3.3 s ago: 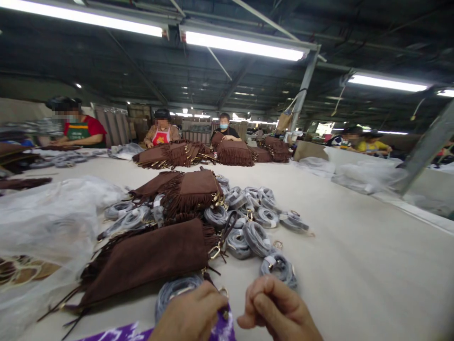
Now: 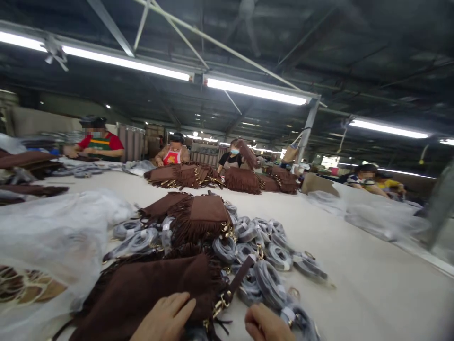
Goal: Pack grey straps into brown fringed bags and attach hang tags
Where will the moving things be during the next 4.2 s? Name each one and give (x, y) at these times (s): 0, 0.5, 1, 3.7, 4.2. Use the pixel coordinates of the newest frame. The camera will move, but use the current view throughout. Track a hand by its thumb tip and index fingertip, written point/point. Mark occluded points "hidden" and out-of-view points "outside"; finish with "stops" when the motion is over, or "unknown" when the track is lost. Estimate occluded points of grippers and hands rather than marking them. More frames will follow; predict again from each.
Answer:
brown fringed bag with wrist strap: (149, 292) hidden hidden (160, 307) (160, 307)
tan hang tag with string: hidden hidden hidden outside (181, 322)

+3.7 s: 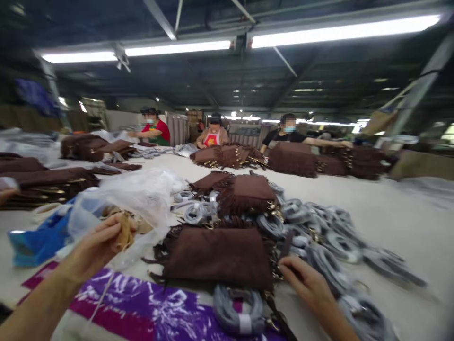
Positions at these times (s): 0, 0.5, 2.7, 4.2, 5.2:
tan hang tag with string: (124, 231) (235, 271) (314, 297) hidden (320, 333)
left hand: (130, 226)/(132, 227) (240, 261)/(228, 263) (132, 205)/(118, 218) unknown
right hand: (284, 272)/(284, 277) (293, 294)/(291, 295) (328, 295)/(335, 307) outside (283, 283)/(284, 291)

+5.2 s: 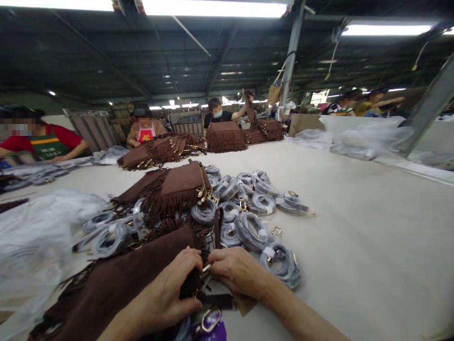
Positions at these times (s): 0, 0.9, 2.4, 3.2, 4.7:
brown fringed bag with wrist strap: (128, 287) (129, 280) (120, 290) (116, 291) (119, 288)
tan hang tag with string: (245, 303) (235, 283) hidden (233, 272) (229, 271)
left hand: (191, 302)/(203, 279) (203, 252)/(200, 258) (199, 260)/(203, 265) (194, 267)/(198, 262) (197, 264)/(197, 267)
right hand: (213, 274)/(215, 281) (220, 256)/(221, 267) (216, 254)/(216, 265) (213, 246)/(210, 253) (207, 262)/(206, 268)

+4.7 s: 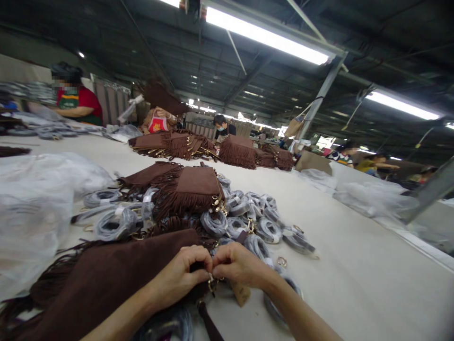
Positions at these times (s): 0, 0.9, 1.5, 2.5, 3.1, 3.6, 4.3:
brown fringed bag with wrist strap: (124, 279) (114, 282) (117, 283) (124, 282) (125, 272) (114, 281) (118, 287)
tan hang tag with string: (241, 294) hidden hidden (216, 268) (204, 251) (189, 249) (189, 257)
left hand: (207, 276)/(207, 278) (208, 262)/(211, 268) (199, 259)/(200, 258) (197, 255)/(196, 255) (198, 252)/(202, 248) (184, 242)/(191, 248) (187, 257)/(206, 228)
right hand: (216, 276)/(214, 283) (205, 249)/(208, 256) (205, 268)/(205, 255) (218, 265)/(215, 258) (214, 255)/(219, 260) (208, 265)/(205, 258) (214, 252)/(213, 265)

